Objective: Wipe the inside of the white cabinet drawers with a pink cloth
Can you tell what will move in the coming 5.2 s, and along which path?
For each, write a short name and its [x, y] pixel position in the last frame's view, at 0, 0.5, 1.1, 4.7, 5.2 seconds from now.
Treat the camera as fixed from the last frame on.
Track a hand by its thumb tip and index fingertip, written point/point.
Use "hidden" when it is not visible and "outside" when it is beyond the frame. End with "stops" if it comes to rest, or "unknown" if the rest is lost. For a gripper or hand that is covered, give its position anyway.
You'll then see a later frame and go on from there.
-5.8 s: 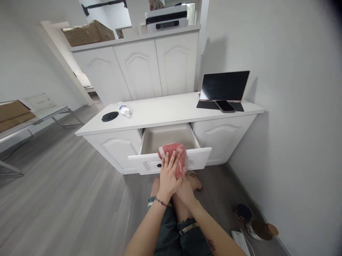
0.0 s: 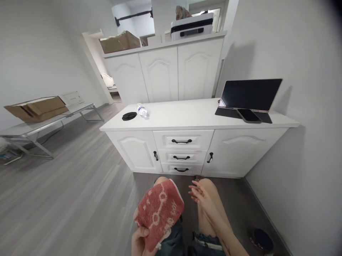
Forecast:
pink patterned cloth: [160, 212] [153, 168] [148, 167] [195, 161] [196, 169]
white drawer with black handle: [182, 156] [182, 156] [182, 158] hidden [182, 183]
left hand: [151, 234]/[151, 204] [149, 177]/[148, 166] [146, 174]/[143, 168] [201, 165]/[197, 157] [201, 183]/[199, 170]
right hand: [194, 188]/[193, 182] [189, 162]/[185, 157] [184, 166]/[181, 160] unknown

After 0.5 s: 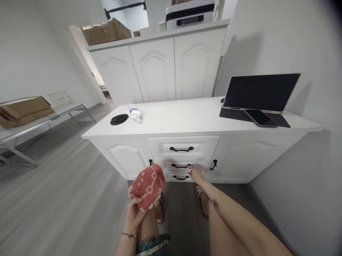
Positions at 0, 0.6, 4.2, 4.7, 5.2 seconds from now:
pink patterned cloth: [148, 186] [141, 184] [197, 168] [198, 179] [194, 180]
white drawer with black handle: [182, 165] [182, 167] hidden [183, 200] [184, 199]
left hand: [142, 200]/[141, 183] [138, 195]/[134, 186] [204, 174]/[198, 164] [205, 197]/[201, 180] [194, 199]/[197, 181]

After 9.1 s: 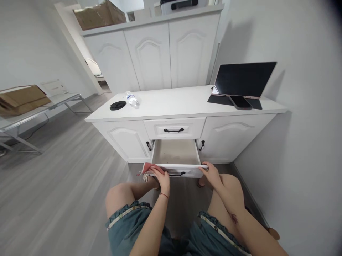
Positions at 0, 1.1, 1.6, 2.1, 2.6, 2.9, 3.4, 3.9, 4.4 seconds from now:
pink patterned cloth: [152, 170] [195, 174] [177, 173] [158, 172] [164, 172] [184, 169] [157, 166] [143, 171] [137, 170]
white drawer with black handle: [175, 171] [175, 168] [175, 167] [175, 170] [175, 169] [174, 169] [174, 169] [174, 168] [174, 154]
left hand: [164, 174]/[152, 167] [195, 182]/[202, 177] unknown
right hand: [200, 166]/[201, 165] [207, 159]/[202, 164] [206, 159]/[202, 164] [206, 160]/[202, 165] [206, 160]/[202, 165] [206, 160]/[202, 165] [205, 162]/[202, 164] [196, 163]/[198, 159] [193, 149]/[197, 147]

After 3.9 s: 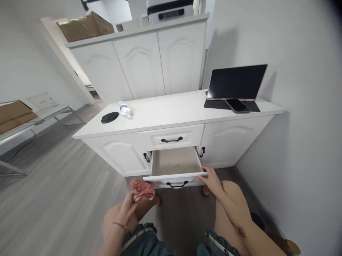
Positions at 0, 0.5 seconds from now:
pink patterned cloth: [142, 190] [135, 190]
white drawer with black handle: [176, 181] [174, 165]
left hand: [139, 191]/[137, 188] [129, 200]/[128, 190]
right hand: [199, 174]/[201, 169] [195, 157]/[199, 155]

